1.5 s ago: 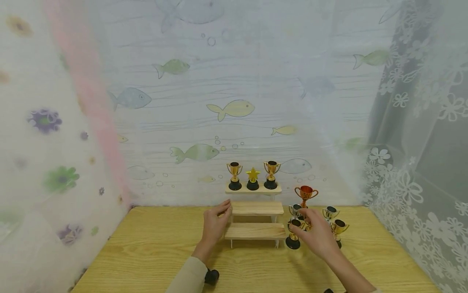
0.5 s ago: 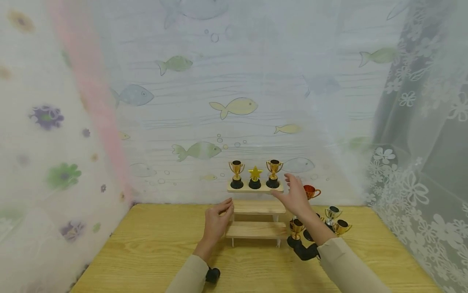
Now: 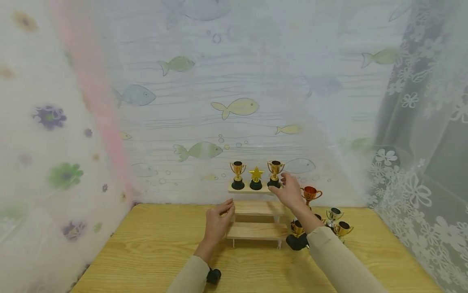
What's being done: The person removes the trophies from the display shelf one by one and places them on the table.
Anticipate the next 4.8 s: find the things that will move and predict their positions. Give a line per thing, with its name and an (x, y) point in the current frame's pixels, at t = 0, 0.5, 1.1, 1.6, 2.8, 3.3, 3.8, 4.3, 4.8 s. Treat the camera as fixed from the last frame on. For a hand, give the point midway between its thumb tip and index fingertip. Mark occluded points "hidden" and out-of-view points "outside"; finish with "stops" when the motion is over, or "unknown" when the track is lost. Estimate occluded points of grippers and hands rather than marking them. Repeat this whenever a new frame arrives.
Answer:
small gold cup trophy with black base: (275, 174) (274, 174) (274, 173) (276, 176) (280, 189) (285, 198) (288, 208) (288, 221) (278, 232)
right hand: (274, 180) (272, 180) (268, 182) (271, 184) (276, 197) (280, 206) (284, 216) (282, 230) (273, 240)

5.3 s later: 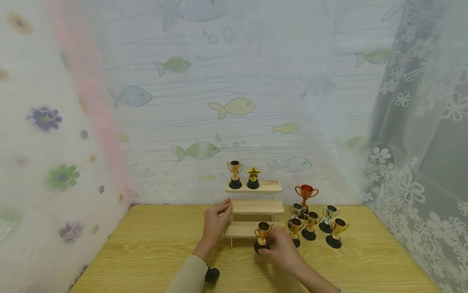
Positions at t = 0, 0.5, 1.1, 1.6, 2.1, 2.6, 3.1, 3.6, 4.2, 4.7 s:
small gold cup trophy with black base: (263, 238) (250, 244) (238, 252) (237, 258) stops
right hand: (258, 248) (245, 254) (234, 261) (234, 267) (236, 268) (245, 254) (253, 236) (256, 215) (257, 188) (253, 181)

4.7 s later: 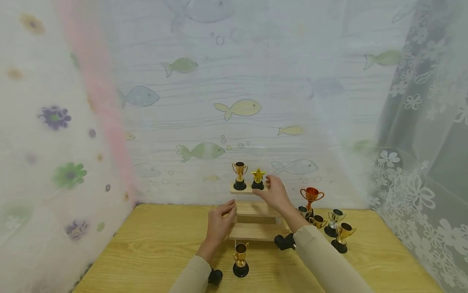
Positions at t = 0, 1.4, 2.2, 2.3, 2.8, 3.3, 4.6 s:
gold star trophy with black base: (258, 179) (258, 178) (262, 183) (262, 185) (263, 194) (264, 207) (266, 235)
right hand: (258, 183) (256, 184) (258, 189) (259, 191) (258, 200) (259, 214) (262, 245)

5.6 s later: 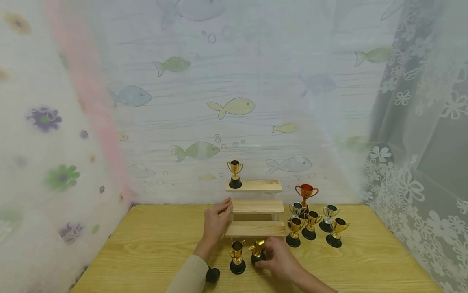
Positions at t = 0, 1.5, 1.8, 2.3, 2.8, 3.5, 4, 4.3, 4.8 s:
right hand: (252, 260) (261, 248) (262, 235) (255, 212) (244, 188) (236, 181) (233, 181) (233, 182) (236, 184)

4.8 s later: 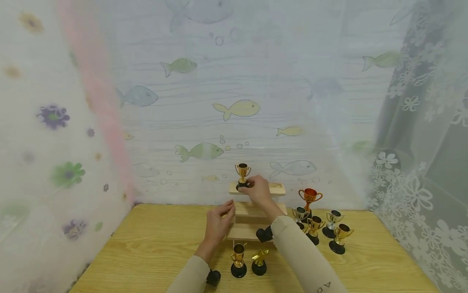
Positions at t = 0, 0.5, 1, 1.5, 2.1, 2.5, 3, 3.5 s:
small gold cup trophy with black base: (242, 177) (249, 179) (256, 183) (258, 192) (263, 203) (271, 213) (278, 225) (280, 236)
right hand: (239, 186) (245, 189) (251, 193) (254, 201) (258, 214) (266, 223) (273, 236) (276, 248)

